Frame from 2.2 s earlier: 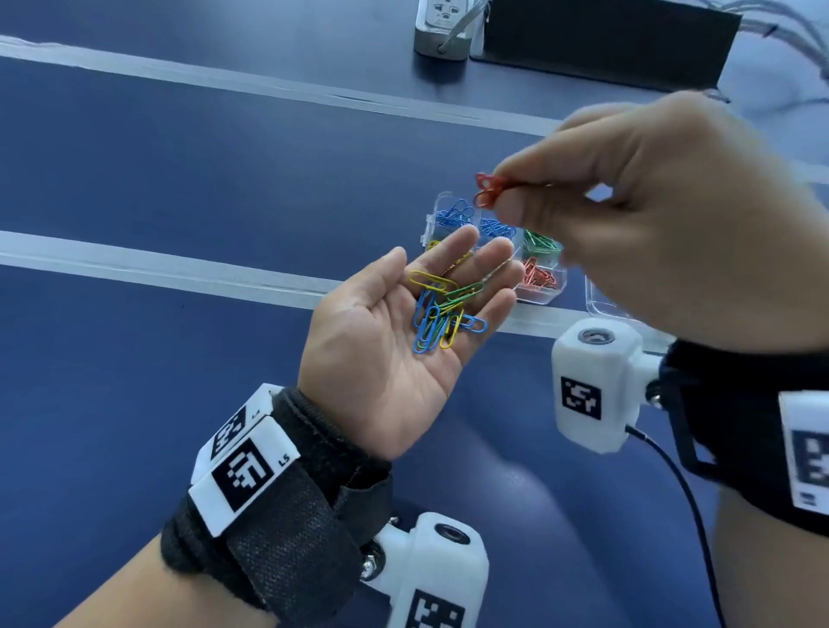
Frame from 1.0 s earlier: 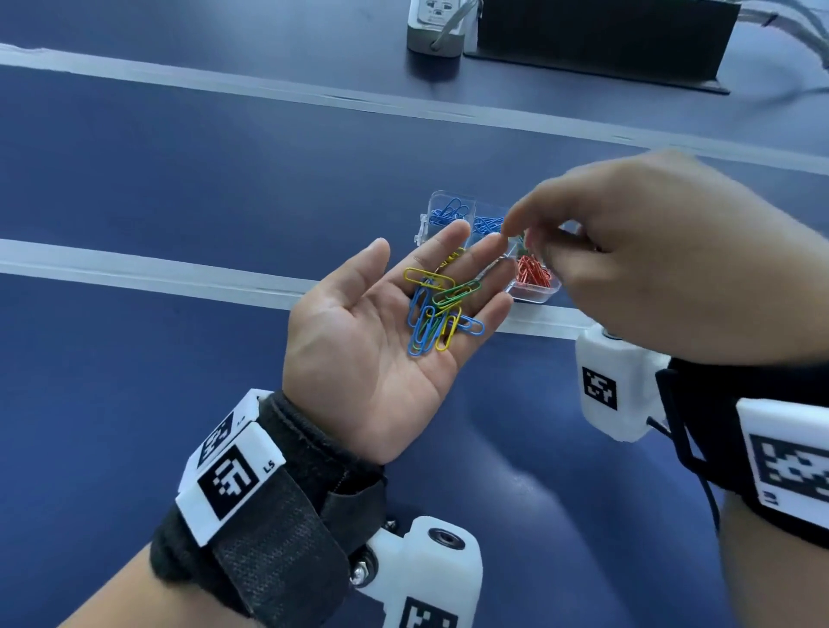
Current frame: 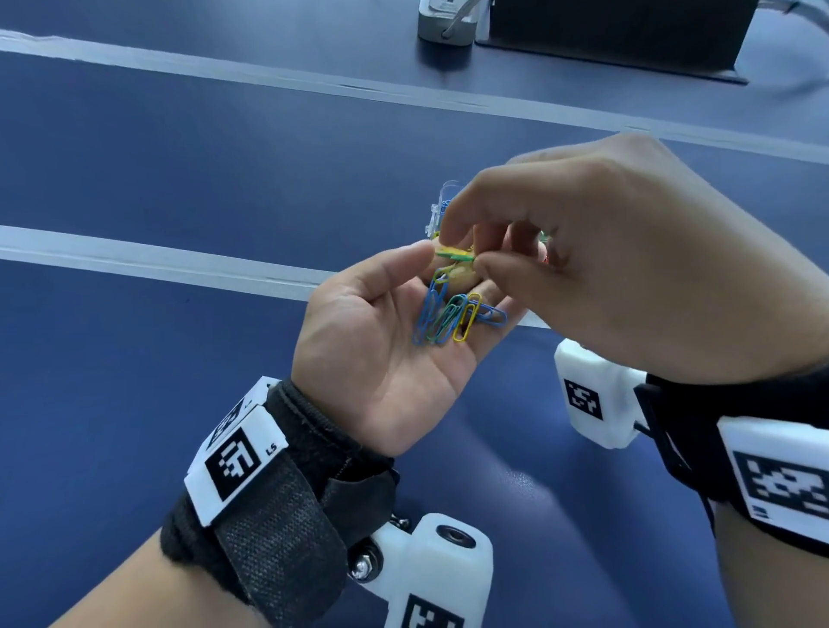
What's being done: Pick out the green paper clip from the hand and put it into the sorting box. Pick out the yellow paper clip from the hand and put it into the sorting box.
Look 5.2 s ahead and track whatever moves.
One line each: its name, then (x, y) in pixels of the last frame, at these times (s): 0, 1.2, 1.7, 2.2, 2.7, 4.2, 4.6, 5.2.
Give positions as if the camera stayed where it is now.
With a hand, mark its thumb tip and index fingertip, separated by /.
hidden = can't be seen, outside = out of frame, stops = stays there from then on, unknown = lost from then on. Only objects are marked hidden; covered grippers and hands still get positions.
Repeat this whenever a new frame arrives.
green paper clips: (457, 258) hidden hidden (427, 272) hidden (551, 224) stops
yellow paper clips: (464, 311) hidden hidden (433, 290) (454, 298) (461, 277) (472, 281) (453, 292)
blue paper clips: (446, 316) hidden hidden (428, 314) (442, 316) (438, 310) (449, 309) (433, 306)
right hand: (497, 264)/(446, 245) (433, 316)/(419, 300) (442, 299)/(432, 267) (450, 276)/(451, 282) (458, 252)/(426, 263) (578, 169)/(544, 176) (461, 250)/(434, 234) (461, 302)/(422, 301)

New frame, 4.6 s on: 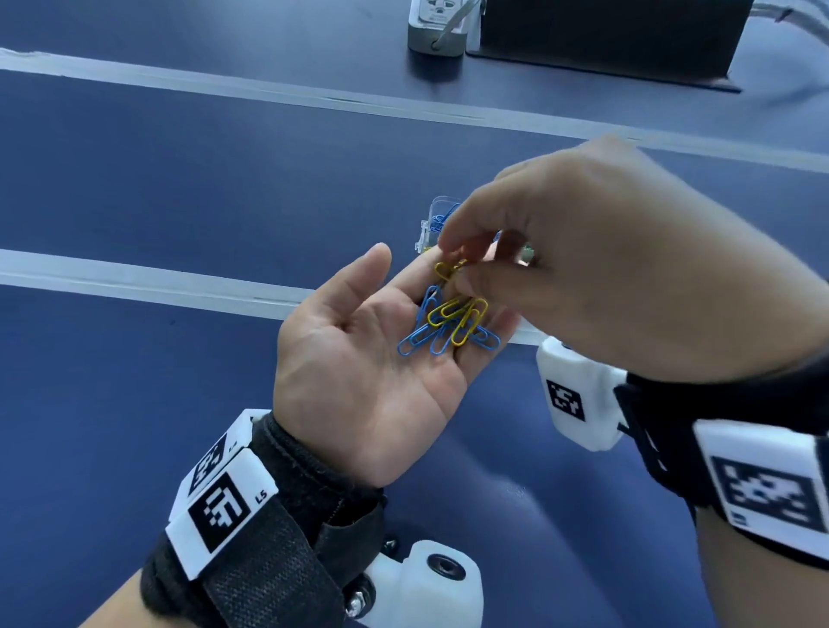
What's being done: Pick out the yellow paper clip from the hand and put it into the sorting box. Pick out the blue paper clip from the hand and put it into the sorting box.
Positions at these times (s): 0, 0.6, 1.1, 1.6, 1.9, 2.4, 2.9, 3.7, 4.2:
yellow paper clips: (457, 308) (440, 316) (426, 310) (433, 308) (431, 299) (501, 208) (433, 268) stops
blue paper clips: (438, 330) (423, 325) (428, 330) (431, 333) (431, 329) (408, 319) (397, 320) (427, 337) (421, 329)
white paper clip: hidden hidden hidden hidden hidden (398, 282) (384, 280) (411, 299) hidden
left hand: (388, 266)/(473, 250) (372, 266)/(454, 260) (390, 260)/(486, 256) (386, 258)/(485, 252) (380, 258)/(481, 253) (348, 245)/(439, 227) (334, 247)/(402, 229) (359, 248)/(456, 248) (355, 243)/(456, 229)
right hand: (449, 272)/(422, 256) (448, 327)/(408, 325) (459, 305)/(411, 306) (454, 309)/(416, 311) (448, 302)/(430, 306) (504, 213)/(464, 205) (446, 207)/(419, 207) (422, 280)/(394, 293) (471, 173)/(453, 189)

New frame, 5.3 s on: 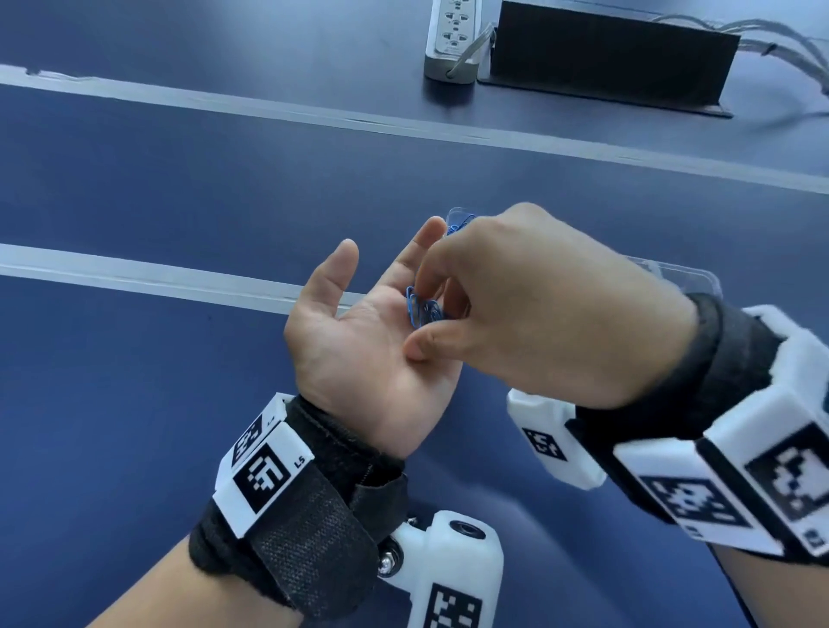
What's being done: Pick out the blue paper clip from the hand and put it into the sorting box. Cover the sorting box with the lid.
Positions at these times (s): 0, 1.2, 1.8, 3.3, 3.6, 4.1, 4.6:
blue paper clips: (422, 308) (442, 279) (510, 209) (508, 241) (508, 241) (508, 241) hidden
clear plastic lid: (671, 280) (671, 280) (671, 280) (671, 280) (688, 298) (709, 247) (541, 262)
left hand: (367, 242)/(447, 238) (393, 254)/(458, 238) (387, 265)/(407, 273) (391, 256)/(416, 263) (441, 175)/(468, 154) (447, 309)/(458, 202) (457, 310)/(455, 225)
right hand: (399, 340)/(413, 314) (434, 299)/(403, 286) (491, 227)/(484, 212) (613, 286)/(587, 233) (670, 361)/(649, 267) (662, 299)/(652, 215) (519, 300)/(511, 217)

